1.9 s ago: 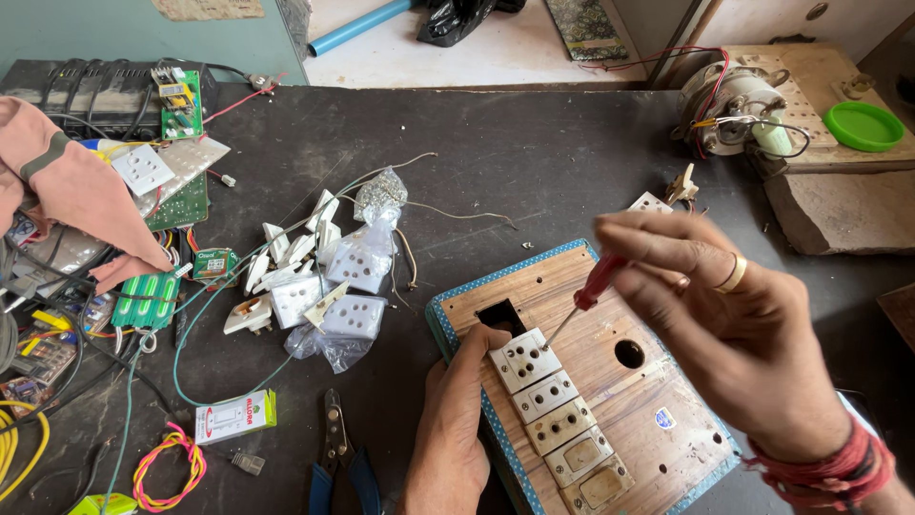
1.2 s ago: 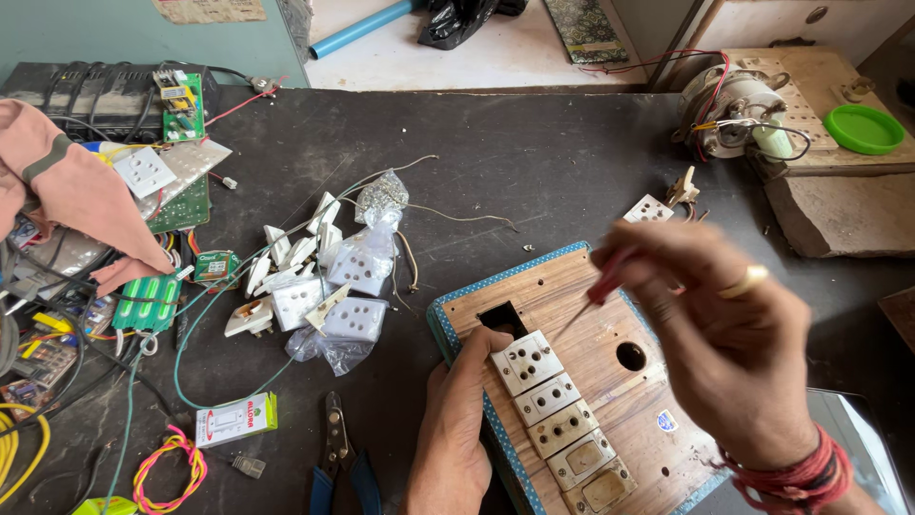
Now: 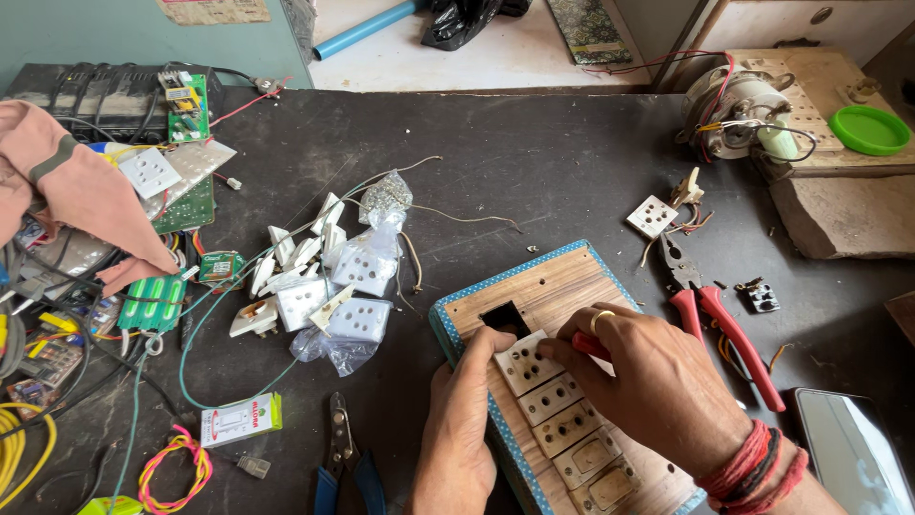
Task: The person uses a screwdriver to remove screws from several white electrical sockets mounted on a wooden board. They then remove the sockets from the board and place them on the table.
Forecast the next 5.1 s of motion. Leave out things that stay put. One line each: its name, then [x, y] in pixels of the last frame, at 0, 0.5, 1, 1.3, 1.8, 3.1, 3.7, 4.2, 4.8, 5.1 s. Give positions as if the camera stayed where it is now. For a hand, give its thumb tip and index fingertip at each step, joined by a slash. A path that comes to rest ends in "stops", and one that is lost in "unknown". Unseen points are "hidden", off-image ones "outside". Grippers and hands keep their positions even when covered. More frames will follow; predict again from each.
red-handled screwdriver: [588, 345] [586, 341] [584, 349] [577, 357] [738, 284] [585, 317] [583, 309] [550, 327] [562, 304] [549, 315]
left hand: [496, 331]/[509, 346] [497, 329]/[509, 347] [496, 331]/[513, 344] [496, 328]/[514, 345] [496, 321]/[501, 334] [486, 298]/[495, 335] stops
right hand: [554, 358]/[569, 348] [555, 355]/[561, 344] [567, 359]/[545, 338] [571, 357]/[542, 339] [699, 295]/[709, 281] [573, 322]/[599, 281] [567, 309]/[593, 257] [556, 321]/[541, 250] [561, 329]/[556, 249] [571, 325]/[554, 251]

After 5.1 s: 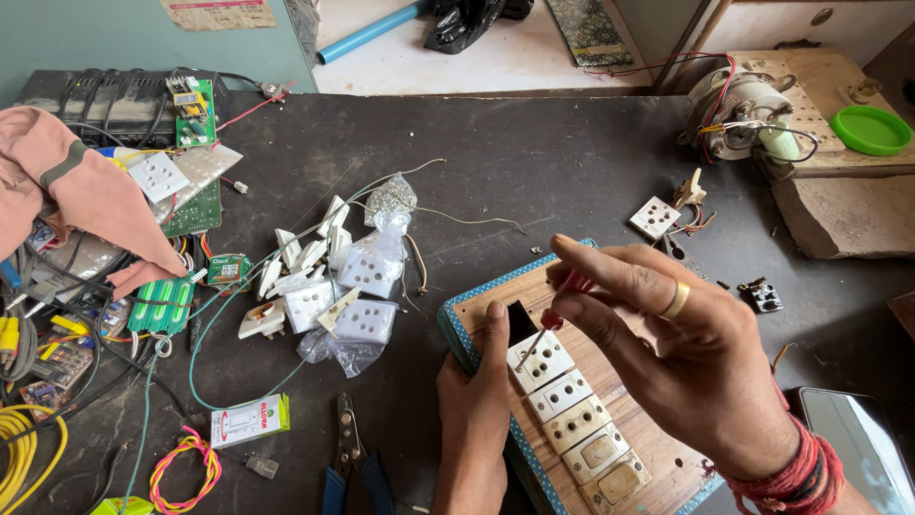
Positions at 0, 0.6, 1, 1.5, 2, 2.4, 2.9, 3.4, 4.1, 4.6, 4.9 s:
left hand: [495, 302]/[499, 339] [494, 301]/[500, 338] [495, 301]/[499, 338] [497, 302]/[501, 340] [498, 298]/[508, 329] [499, 301]/[512, 331] [497, 302]/[508, 336] [500, 300]/[515, 330] [496, 299]/[506, 333] [505, 307]/[512, 317] [508, 304]/[515, 313]
right hand: [576, 325]/[560, 252] [588, 307]/[575, 257] [590, 305]/[586, 262] [601, 293]/[590, 259] [595, 311]/[570, 265] [585, 308]/[580, 262] [599, 314]/[579, 258] [597, 305]/[585, 262] [597, 312]/[575, 266] [597, 303]/[589, 262] [595, 298]/[579, 263]

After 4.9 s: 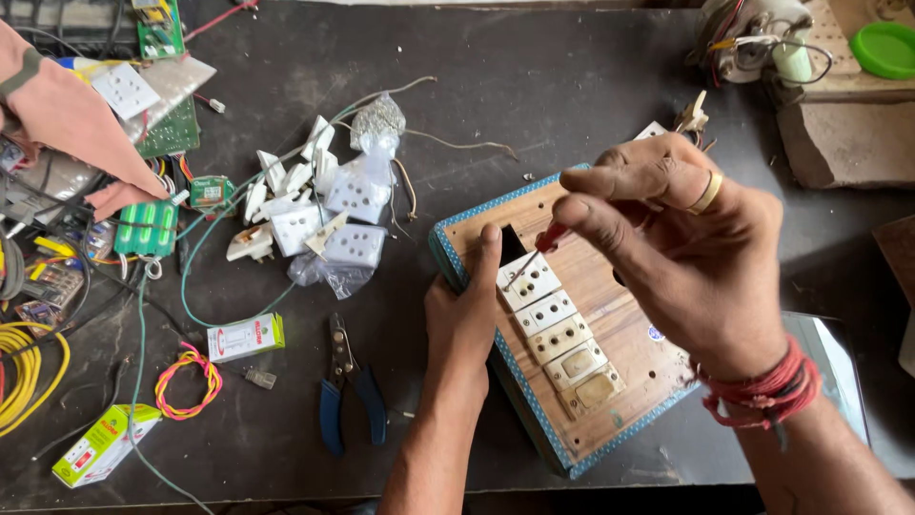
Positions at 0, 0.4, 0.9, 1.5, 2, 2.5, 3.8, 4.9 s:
left hand: [494, 230]/[502, 241] [495, 232]/[501, 240] [497, 231]/[493, 240] [496, 233]/[497, 241] [492, 232]/[498, 245] [499, 225]/[503, 252] [474, 220]/[482, 253] [476, 221]/[482, 256]
right hand: [576, 217]/[562, 180] [590, 211]/[577, 168] [582, 205]/[574, 174] [579, 212]/[572, 173] [566, 206]/[566, 156] [574, 214]/[570, 161] [530, 304]/[513, 277] [524, 303]/[509, 282]

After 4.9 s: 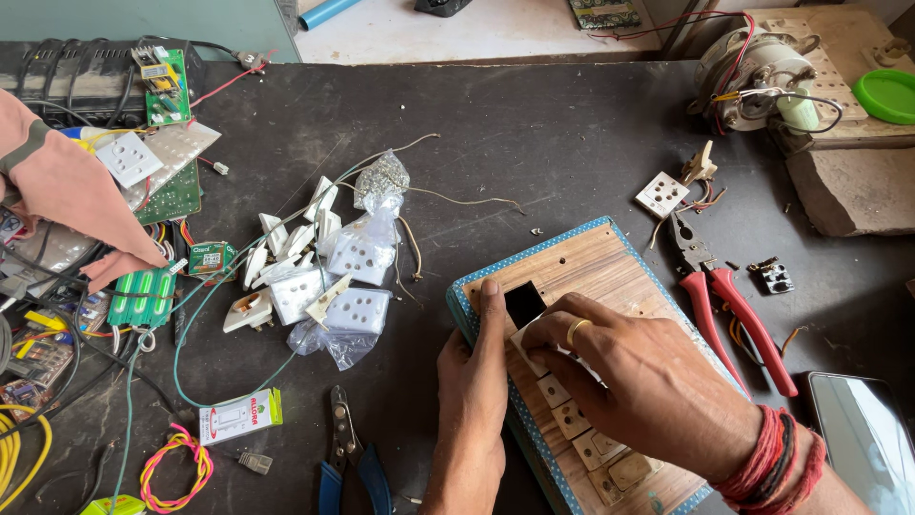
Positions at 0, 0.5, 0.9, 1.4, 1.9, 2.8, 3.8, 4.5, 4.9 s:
red-handled screwdriver: hidden hidden [565, 353] [569, 358] [819, 261] [641, 303] [642, 292] [630, 276] [636, 282]
wooden switchboard with blue edging: [603, 365] [604, 365] [605, 365] [605, 366] [609, 363] [615, 365] [542, 337] [578, 348] [578, 349]
white five-pin socket: [528, 346] [528, 346] [528, 346] [528, 346] [528, 346] [581, 320] [804, 272] stops
left hand: [490, 280]/[496, 312] [492, 281]/[497, 310] [492, 280]/[499, 312] [491, 282]/[500, 309] [485, 280]/[495, 325] [480, 274]/[497, 314] [489, 300]/[489, 308] [517, 323]/[521, 341] [523, 326]/[522, 339]
right hand: [549, 372]/[531, 348] [551, 368]/[532, 340] [548, 373]/[533, 348] [558, 377]/[514, 347] [768, 270]/[766, 254] [588, 322]/[570, 287] [582, 324]/[596, 299] [626, 266]/[640, 223] [619, 276]/[647, 222]

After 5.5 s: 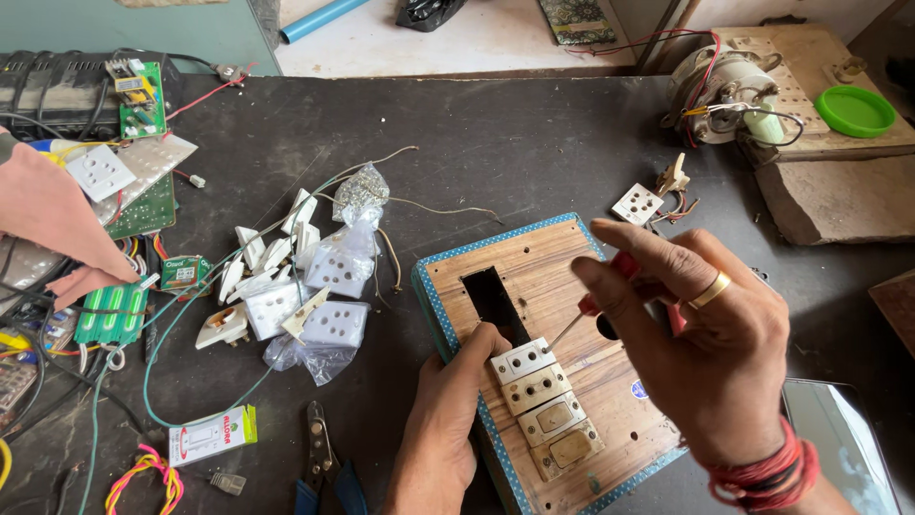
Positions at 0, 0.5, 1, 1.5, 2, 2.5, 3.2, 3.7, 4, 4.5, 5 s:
left hand: [498, 340]/[503, 357] [491, 336]/[500, 361] [491, 332]/[504, 359] [488, 327]/[501, 355] [489, 330]/[500, 356] [484, 324]/[495, 342] [480, 327]/[496, 350] [479, 326]/[490, 346] [484, 328]/[495, 354] stops
right hand: [582, 283]/[600, 227] [592, 303]/[589, 234] [624, 288]/[607, 234] [640, 278]/[625, 235] [632, 275]/[620, 238] [629, 275]/[625, 239] [631, 276]/[617, 239] [626, 284]/[610, 241] [629, 275]/[614, 226] [637, 271]/[618, 227] [636, 285]/[618, 223]

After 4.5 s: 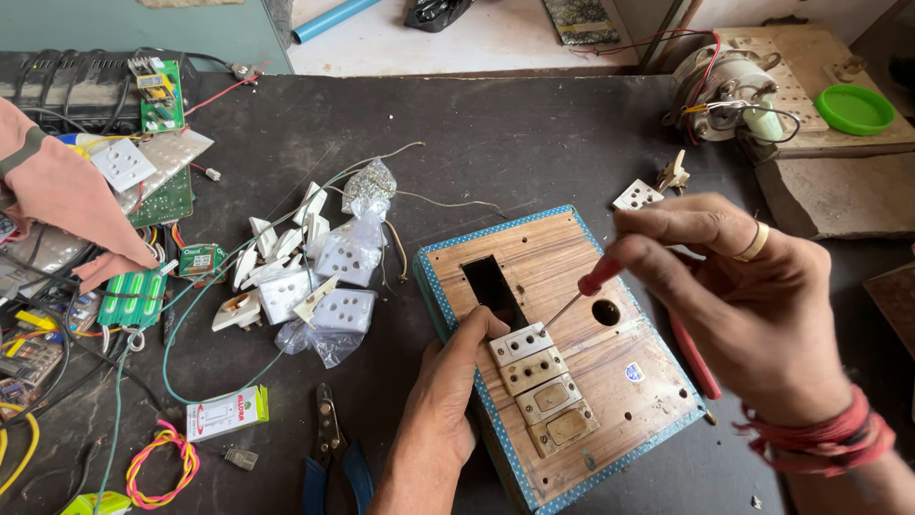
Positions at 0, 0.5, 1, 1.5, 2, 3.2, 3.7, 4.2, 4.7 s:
red-handled screwdriver: [593, 280] [595, 275] [590, 279] [596, 274] [594, 285] hidden hidden [608, 342] [645, 317]
left hand: [491, 319]/[501, 343] [491, 319]/[503, 343] [493, 321]/[502, 342] [494, 319]/[506, 339] [501, 326]/[512, 337] [499, 321]/[514, 327] stops
right hand: [636, 255]/[618, 213] [634, 269]/[617, 209] [641, 269]/[614, 219] [644, 256]/[627, 209] [634, 256]/[612, 210] [546, 344]/[559, 333] [559, 345]/[546, 328] [552, 350]/[531, 325] [594, 325]/[579, 301]

